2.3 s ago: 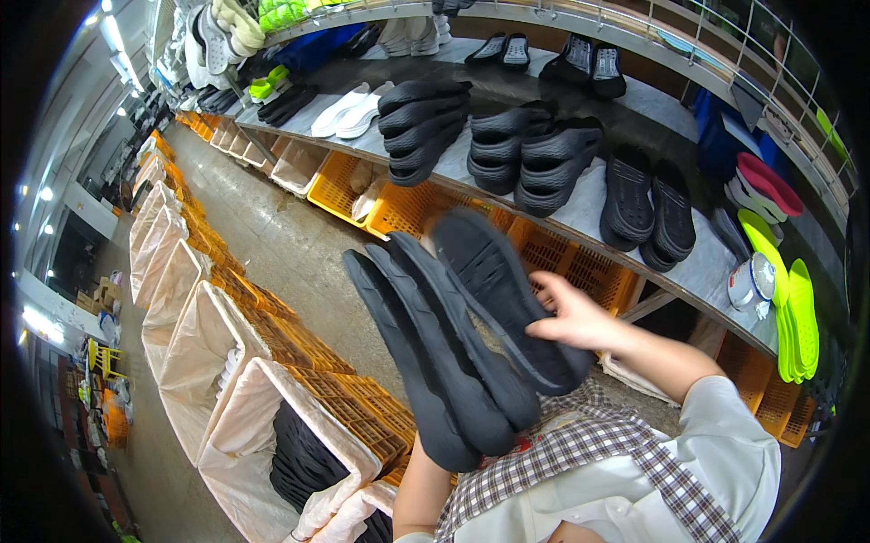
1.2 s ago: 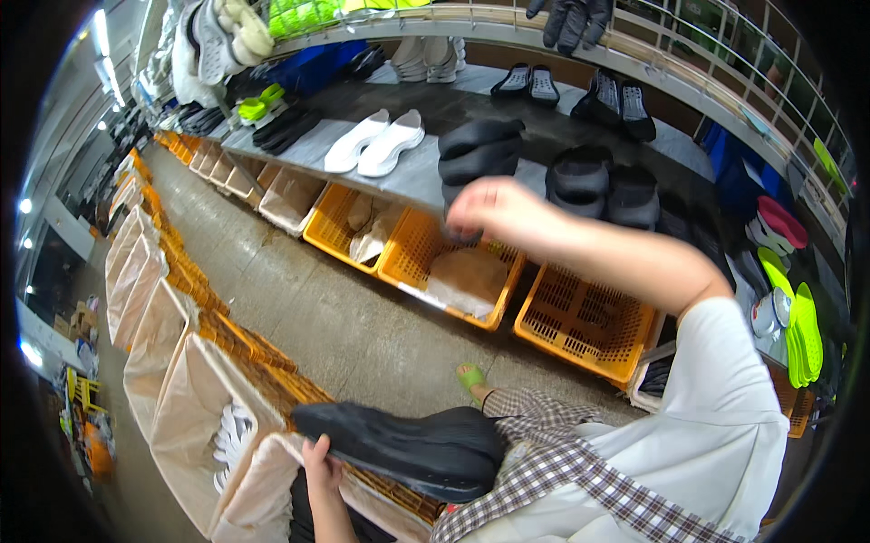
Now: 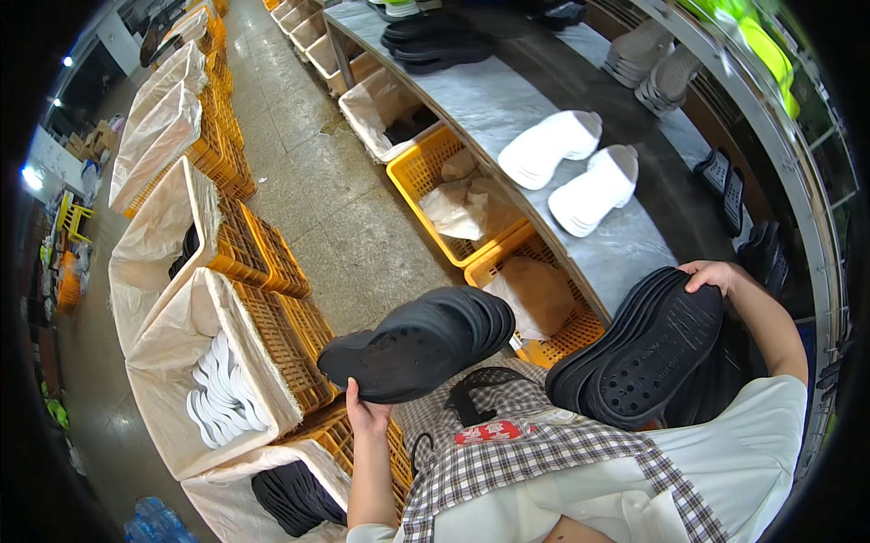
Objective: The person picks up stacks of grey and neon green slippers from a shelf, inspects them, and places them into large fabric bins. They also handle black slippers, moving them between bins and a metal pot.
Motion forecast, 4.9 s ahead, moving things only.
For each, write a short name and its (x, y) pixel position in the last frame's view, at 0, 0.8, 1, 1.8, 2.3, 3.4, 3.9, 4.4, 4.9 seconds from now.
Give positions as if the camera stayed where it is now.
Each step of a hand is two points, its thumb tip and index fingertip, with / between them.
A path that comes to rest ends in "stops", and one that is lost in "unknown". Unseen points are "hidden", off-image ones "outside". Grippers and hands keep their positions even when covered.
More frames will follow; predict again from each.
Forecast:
stack of black slipper soles: (415, 346) (248, 202) (227, 165) (190, 73) (180, 56) (164, 67) (172, 62) (174, 60) (164, 64)
stack of black slipper soles: (639, 350) (361, 264) (297, 204) (245, 71) (241, 24) (173, 49) (173, 64) (175, 62) (166, 44)
left hand: (350, 379)/(365, 361) (226, 264)/(230, 255) (206, 214)/(211, 211) (179, 92)/(185, 94) (176, 65)/(179, 69) (175, 55)/(176, 61) (183, 44)/(187, 52) (184, 42)/(188, 51) (174, 51)/(173, 61)
right hand: (690, 292)/(670, 287) (400, 223)/(394, 231) (328, 156)/(324, 170) (256, 43)/(255, 54) (250, 7)/(251, 11) (176, 34)/(177, 33) (170, 54)/(167, 55) (170, 54)/(167, 56) (168, 35)/(164, 36)

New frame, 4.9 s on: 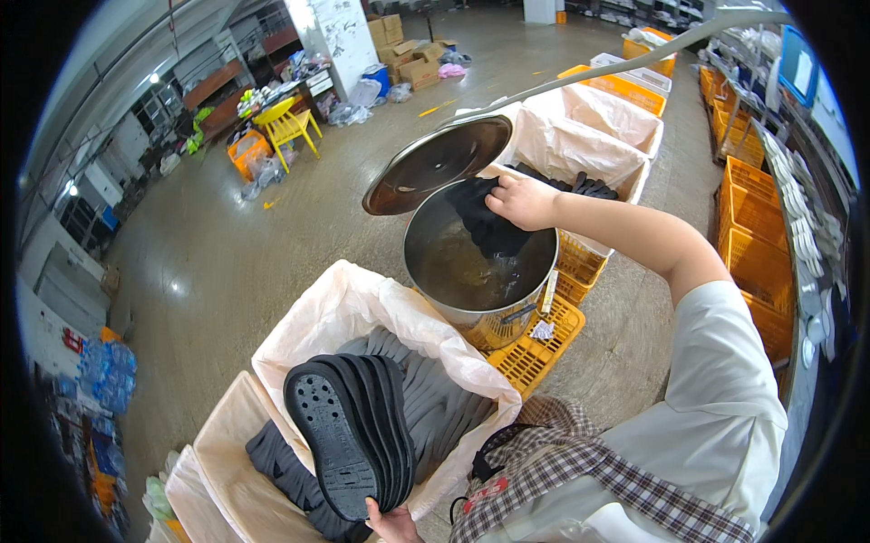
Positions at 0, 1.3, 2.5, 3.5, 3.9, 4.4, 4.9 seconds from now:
stack of black slipper soles: (352, 432) (458, 236) (478, 261) (435, 262) (308, 380) outside hidden
stack of black slipper soles: (489, 220) (676, 315) (645, 409) (640, 352) (620, 333) (344, 457) outside
left hand: (368, 498)/(362, 486) (422, 254)/(408, 242) (460, 263)/(463, 239) (390, 278)/(368, 260) (303, 450)/(313, 438) outside unknown
right hand: (510, 214)/(497, 203) (700, 354)/(694, 355) (659, 438)/(655, 445) (667, 379)/(663, 382) (674, 373)/(662, 369) (444, 441)/(443, 440) outside

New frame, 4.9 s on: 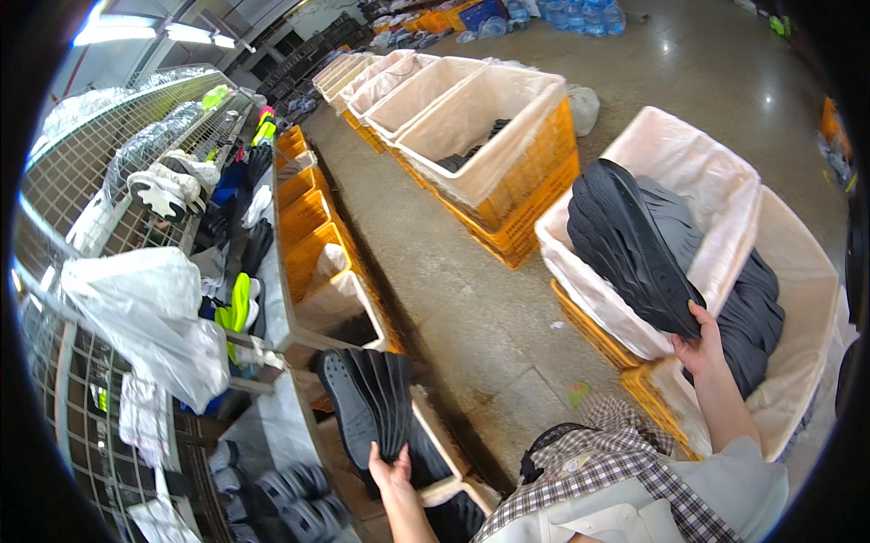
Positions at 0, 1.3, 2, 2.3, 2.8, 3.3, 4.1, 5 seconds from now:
stack of black slipper soles: (367, 402) (295, 186) (311, 107) (330, 79) (365, 55) (397, 66) (398, 74) (402, 79)
stack of black slipper soles: (631, 247) (381, 87) (380, 72) (380, 69) (372, 68) (382, 56) (390, 45) (410, 70)
left hand: (371, 442)/(381, 434) (290, 199)/(297, 199) (299, 117)/(301, 120) (317, 87)/(316, 88) (360, 55)/(360, 49) (400, 69)/(406, 68) (394, 82)/(398, 80) (388, 87)/(393, 83)
right hand: (691, 303)/(685, 305) (397, 92)/(399, 96) (379, 81)/(380, 82) (374, 78)/(375, 80) (354, 78)/(358, 79) (361, 62)/(366, 64) (384, 53)/(387, 52) (408, 64)/(419, 64)

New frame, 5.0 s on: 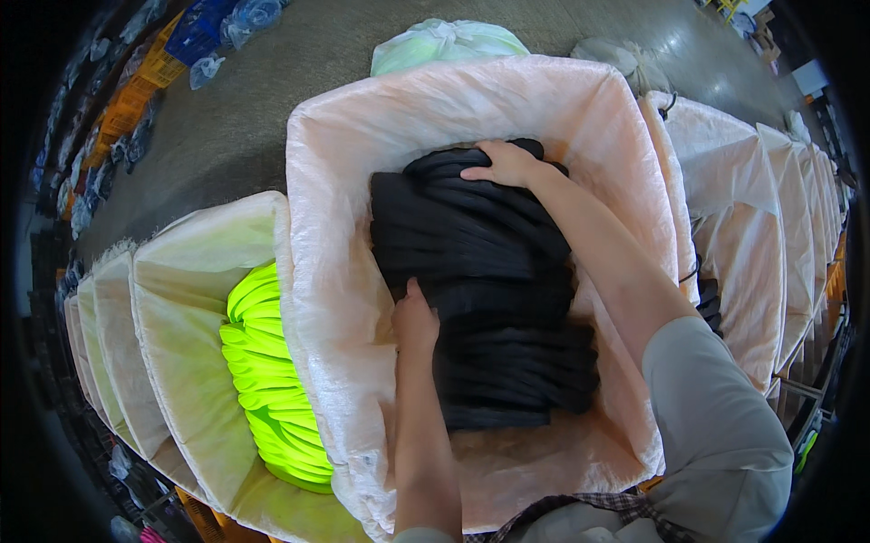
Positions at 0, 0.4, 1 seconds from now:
stack of black slipper soles: (455, 247) (443, 279) (442, 256)
stack of black slipper soles: (483, 194) (501, 233) (514, 244)
left hand: (434, 311)/(418, 284) (445, 362)/(434, 332) (476, 286)/(469, 258)
right hand: (463, 178)/(477, 152) (479, 229)/(489, 216) (481, 235)/(477, 196)

